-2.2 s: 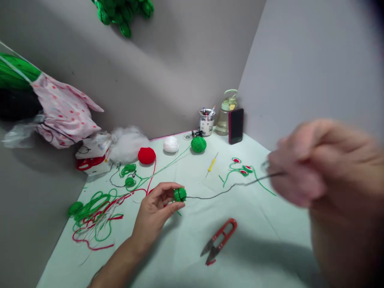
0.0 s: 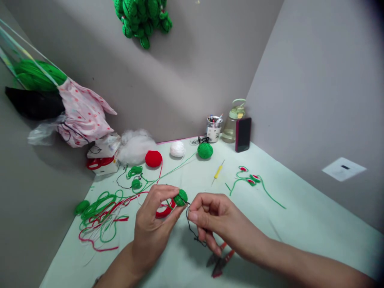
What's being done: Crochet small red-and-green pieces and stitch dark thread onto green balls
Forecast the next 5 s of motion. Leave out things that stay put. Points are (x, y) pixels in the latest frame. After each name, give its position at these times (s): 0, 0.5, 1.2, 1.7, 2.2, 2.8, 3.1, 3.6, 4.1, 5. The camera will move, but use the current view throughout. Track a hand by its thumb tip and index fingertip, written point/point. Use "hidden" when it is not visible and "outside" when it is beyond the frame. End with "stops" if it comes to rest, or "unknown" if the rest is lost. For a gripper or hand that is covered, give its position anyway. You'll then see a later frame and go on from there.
small green crocheted ball: (181, 198) (185, 202) (187, 199) (198, 212) (200, 211) (191, 202) (190, 202) stops
sewing needle with dark thread: (188, 204) (191, 205) (191, 196) (229, 159) (344, 111) (200, 203) (199, 203) (198, 205) (195, 201) (195, 205)
left hand: (178, 204)/(179, 196) (181, 207)/(182, 203) (180, 205)/(188, 198) (192, 217)/(201, 209) (198, 222)/(204, 209) (192, 209)/(191, 195) (190, 210)/(190, 196) (193, 214)/(190, 200) (190, 210)/(184, 200) (190, 211)/(188, 206)
right hand: (186, 211)/(193, 221) (186, 208)/(192, 217) (191, 199)/(195, 202) (229, 151)/(233, 158) (342, 117)/(318, 125) (211, 199)/(206, 207) (214, 198)/(209, 209) (201, 201)/(200, 209) (197, 198)/(198, 206) (198, 206)/(197, 209)

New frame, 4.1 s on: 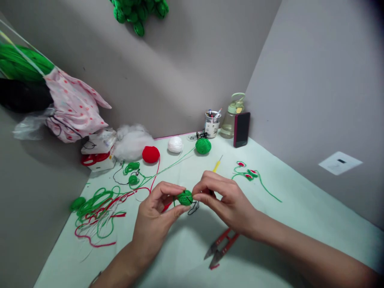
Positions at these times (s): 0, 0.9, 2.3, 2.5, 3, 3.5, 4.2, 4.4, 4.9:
small green crocheted ball: (185, 198) (187, 199) (180, 199) (183, 205) (193, 208) (187, 201) (175, 185) (174, 187) (177, 190)
sewing needle with dark thread: (192, 196) (193, 200) (198, 193) (199, 192) (188, 187) (194, 180) (193, 186) (189, 196) (187, 198)
left hand: (188, 204)/(181, 195) (187, 206)/(186, 201) (182, 203)/(176, 182) (186, 208)/(182, 187) (192, 216)/(194, 197) (186, 207)/(187, 196) (177, 193)/(172, 179) (178, 192)/(170, 181) (182, 197)/(174, 186)
right hand: (194, 193)/(196, 201) (195, 201)/(195, 204) unknown

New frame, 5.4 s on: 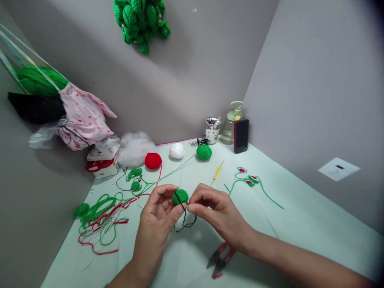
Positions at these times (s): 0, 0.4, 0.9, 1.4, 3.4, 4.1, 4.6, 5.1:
small green crocheted ball: (180, 197) (177, 195) (176, 195) (178, 196) (186, 201) (175, 190) (182, 196) (178, 192)
sewing needle with dark thread: (186, 206) (185, 204) (185, 204) (186, 206) (314, 131) (187, 214) (191, 213) (200, 195)
left hand: (184, 202)/(176, 192) (181, 201)/(176, 192) (178, 198)/(172, 191) (179, 200)/(173, 193) (188, 208)/(188, 197) (177, 198)/(175, 186) (188, 204)/(185, 191) (177, 192)/(178, 184)
right hand: (187, 206)/(191, 213) (185, 206)/(190, 211) (188, 210)/(180, 208) (188, 210)/(182, 210) (304, 144)/(285, 162) (185, 201)/(183, 215) (189, 217)/(192, 227) (202, 198)/(207, 207)

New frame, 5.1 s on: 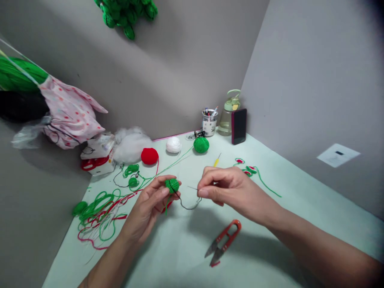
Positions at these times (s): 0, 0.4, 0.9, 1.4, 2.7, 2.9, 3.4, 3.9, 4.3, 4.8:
small green crocheted ball: (172, 186) (173, 189) (174, 189) (177, 193) (188, 203) (188, 205) (186, 206) (183, 196) (183, 196) (185, 199)
sewing needle with dark thread: (194, 189) (183, 199) (182, 194) (185, 197) (207, 165) (232, 137) (273, 110) (216, 183) (193, 198) (193, 199)
left hand: (171, 186)/(173, 178) (175, 191)/(174, 181) (177, 194)/(172, 186) (181, 196)/(175, 190) (192, 208)/(191, 201) (191, 211)/(191, 203) (187, 212)/(188, 203) (184, 204)/(184, 190) (184, 205)/(185, 189) (186, 207)/(187, 193)
right hand: (196, 192)/(201, 200) (184, 203)/(186, 209) (182, 202)/(187, 208) (186, 199)/(188, 208) (205, 158)/(212, 167) (236, 137)/(240, 145) (270, 113)/(266, 115) (214, 184)/(217, 189) (204, 192)/(200, 201) (201, 193)/(202, 206)

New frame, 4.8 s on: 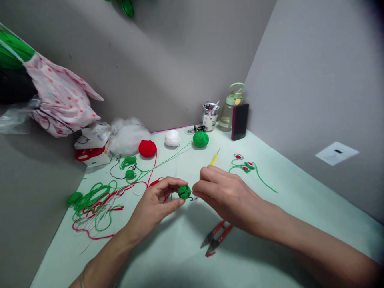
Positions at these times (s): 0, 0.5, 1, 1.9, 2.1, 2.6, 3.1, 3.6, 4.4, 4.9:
small green crocheted ball: (184, 191) (185, 191) (183, 193) (184, 196) (181, 187) (181, 191) (187, 197) (188, 214) (177, 193) (173, 187)
sewing needle with dark thread: (192, 192) (193, 189) (191, 189) (192, 190) (189, 185) (185, 181) (187, 189) (235, 132) (190, 190) (208, 167)
left hand: (185, 200)/(186, 185) (188, 199)/(188, 181) (185, 200)/(184, 188) (188, 204)/(190, 191) (183, 195)/(178, 179) (180, 196)/(181, 188) (190, 200)/(188, 193) (192, 208)/(191, 209) (177, 182)/(187, 187) (178, 194)/(174, 180)
right hand: (201, 186)/(202, 199) (193, 187)/(195, 192) (197, 187)/(190, 195) (188, 196)/(194, 195) (185, 190)/(189, 189) (188, 193)/(182, 182) (186, 187)/(189, 191) (234, 128)/(246, 134) (194, 193)/(201, 205) (211, 148)/(205, 158)

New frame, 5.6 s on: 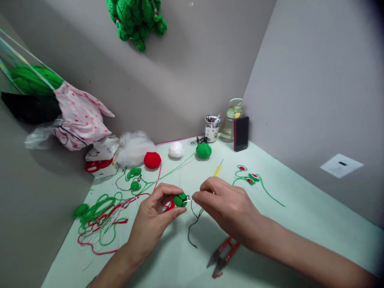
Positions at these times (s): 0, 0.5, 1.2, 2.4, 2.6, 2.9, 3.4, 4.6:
small green crocheted ball: (181, 200) (179, 200) (180, 201) (183, 201) (179, 198) (180, 198) (180, 201) (187, 209)
sewing needle with dark thread: (188, 200) (188, 199) (188, 200) (297, 117) (234, 168) (195, 199) (191, 202) (189, 200)
left hand: (185, 206)/(181, 194) (186, 207)/(178, 197) (185, 207)/(182, 197) (185, 206)/(184, 198) (183, 203)/(179, 192) (183, 205)/(179, 193) (183, 208)/(181, 199) (192, 215)/(194, 209)
right hand: (206, 197)/(198, 205) (193, 200)/(191, 209) (189, 204)/(190, 203) (302, 114)/(284, 129) (238, 161)/(235, 166) (203, 197)/(198, 205) (201, 202)/(200, 212) (194, 207)/(188, 211)

